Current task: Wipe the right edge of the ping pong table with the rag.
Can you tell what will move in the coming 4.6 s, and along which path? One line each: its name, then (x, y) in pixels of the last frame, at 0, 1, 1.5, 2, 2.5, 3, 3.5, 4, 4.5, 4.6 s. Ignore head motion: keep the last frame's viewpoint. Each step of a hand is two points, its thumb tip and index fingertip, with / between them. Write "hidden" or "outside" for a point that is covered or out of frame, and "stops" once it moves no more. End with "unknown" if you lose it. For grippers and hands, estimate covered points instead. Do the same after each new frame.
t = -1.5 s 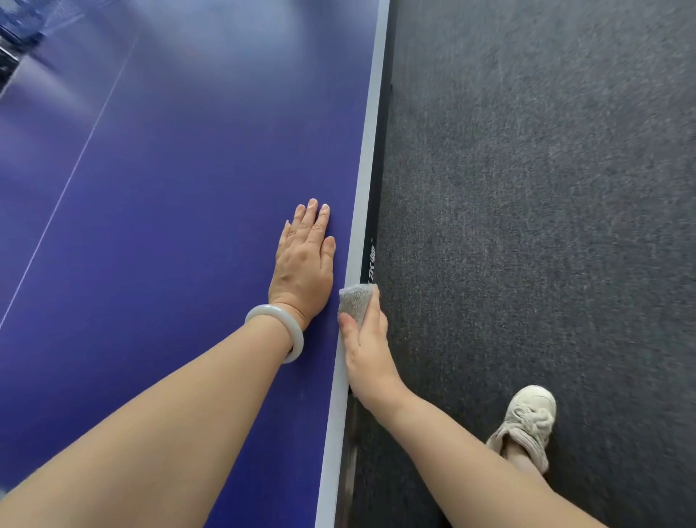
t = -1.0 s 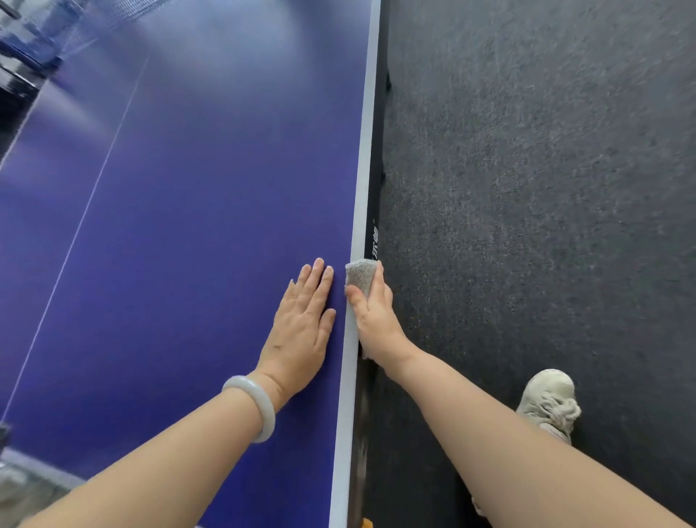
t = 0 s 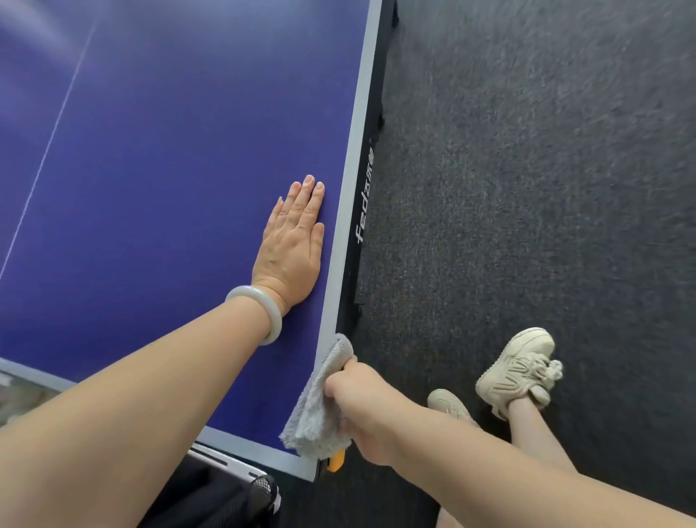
grey cleaning rag: (316, 408) (344, 245) (350, 195) (363, 105) (378, 21) outside outside outside outside outside
left hand: (313, 221)/(314, 184) (315, 226)/(316, 187) (318, 148)/(330, 138) (349, 28)/outside (342, 4)/outside (344, 4)/outside outside outside outside outside
right hand: (337, 378)/(339, 373) (336, 252)/(364, 210) (338, 201)/(370, 171) (351, 105)/(382, 84) (368, 23)/(395, 2) outside outside outside outside outside

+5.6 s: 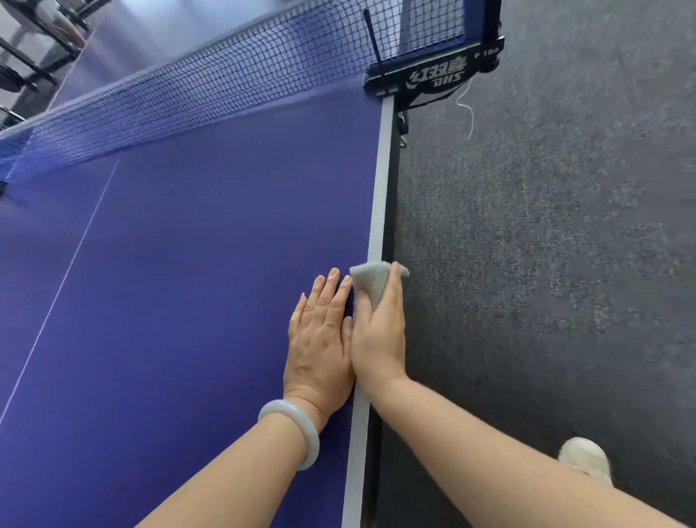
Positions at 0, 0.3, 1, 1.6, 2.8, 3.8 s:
grey cleaning rag: (373, 279) (380, 212) (378, 193) (387, 121) (382, 204) (653, 121)
left hand: (346, 315)/(346, 277) (346, 318)/(344, 278) (347, 182)/(339, 155) (347, 180)/(338, 151) (345, 179)/(337, 153) (485, 189)/(493, 195)
right hand: (360, 282)/(395, 257) (364, 216)/(395, 209) (366, 201)/(397, 169) (376, 123)/(393, 139) (372, 204)/(394, 199) (657, 125)/(683, 151)

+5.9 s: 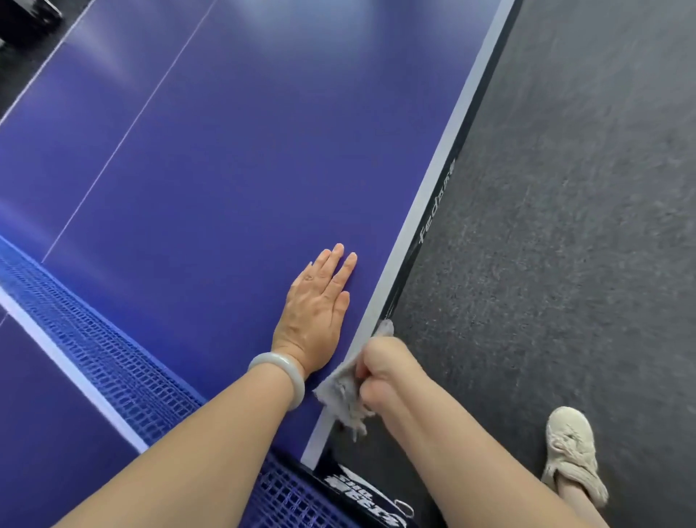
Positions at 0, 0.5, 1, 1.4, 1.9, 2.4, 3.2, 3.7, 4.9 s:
grey cleaning rag: (344, 392) (397, 279) (377, 311) (345, 390) (358, 363) (406, 280) (434, 162) (445, 152) (469, 98)
left hand: (339, 290)/(347, 255) (339, 291)/(346, 254) (340, 293)/(347, 257) (338, 292)/(346, 257) (349, 276)/(351, 255) (416, 161)/(420, 133) (407, 156)/(416, 129) (402, 159)/(411, 133) (411, 165)/(414, 135)
right hand: (369, 352)/(351, 341) (395, 284)/(395, 254) (394, 304)/(365, 294) (353, 359)/(339, 365) (357, 343)/(355, 336) (391, 294)/(420, 252) (441, 174)/(462, 154) (452, 150)/(471, 145) (462, 87)/(484, 105)

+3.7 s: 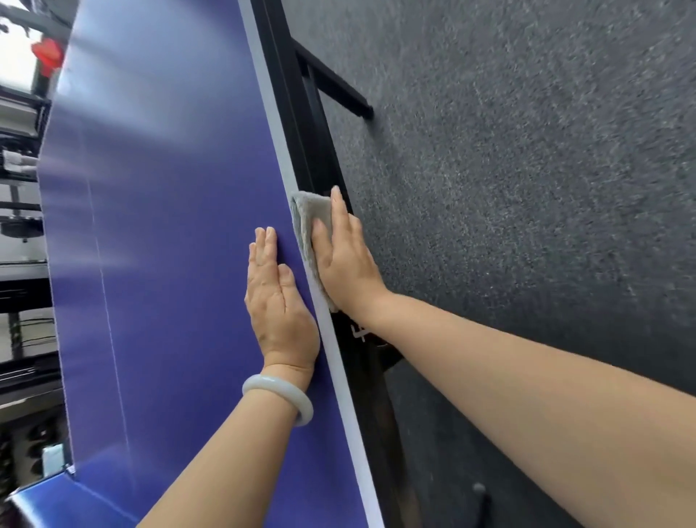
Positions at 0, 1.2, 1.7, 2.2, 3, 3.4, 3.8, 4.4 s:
grey cleaning rag: (313, 221) (294, 141) (296, 147) (276, 42) (262, 78) outside (263, 21) outside
left hand: (278, 270)/(267, 235) (288, 273)/(270, 236) (248, 176)/(243, 151) (235, 84)/(226, 52) (238, 87)/(230, 56) (237, 87)/(228, 55) (236, 83)/(229, 54) (226, 57)/(228, 39)
right hand: (314, 220)/(336, 184) (272, 146)/(318, 125) (277, 151)/(320, 125) (247, 29)/(305, 32) (251, 90)/(277, 31) outside (242, 19)/(288, 3) outside

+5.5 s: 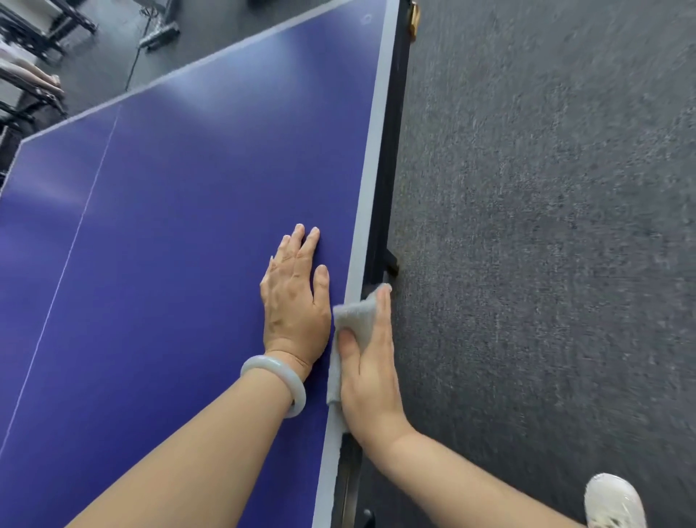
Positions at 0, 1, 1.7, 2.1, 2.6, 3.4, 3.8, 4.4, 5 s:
grey cleaning rag: (355, 321) (367, 250) (376, 152) (373, 145) (381, 78) (385, 17) outside (397, 33) (387, 126)
left hand: (318, 266)/(312, 228) (320, 269)/(314, 233) (325, 156)/(330, 136) (340, 115)/(334, 86) (340, 111)/(334, 84) (341, 113)/(335, 85) (341, 109)/(335, 85) (341, 109)/(336, 83) (335, 134)/(341, 109)
right hand: (340, 324)/(383, 283) (347, 248)/(385, 233) (361, 148)/(389, 149) (358, 139)/(405, 119) (364, 78)/(407, 53) (373, 25)/outside outside (377, 22)/(411, 50) (369, 120)/(397, 136)

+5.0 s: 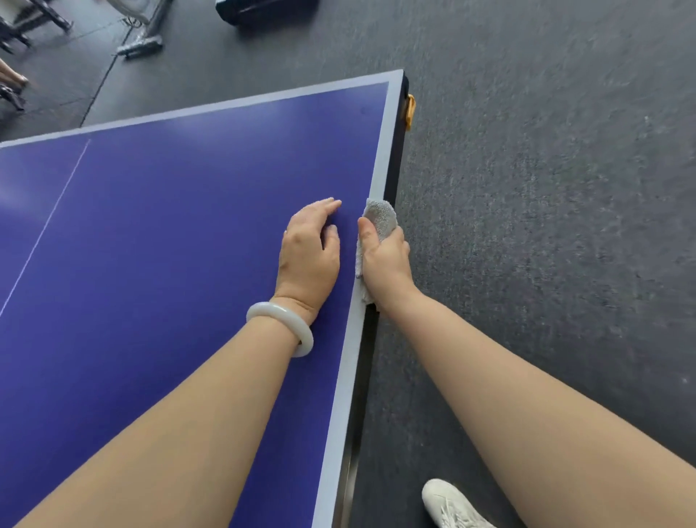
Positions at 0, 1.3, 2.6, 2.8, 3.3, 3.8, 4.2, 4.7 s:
grey cleaning rag: (378, 220) (331, 471) outside outside outside outside outside outside
left hand: (327, 231)/(335, 204) (274, 432)/(276, 388) outside outside outside outside outside outside
right hand: (362, 217)/(387, 226) (305, 480)/(366, 433) outside outside outside outside outside outside

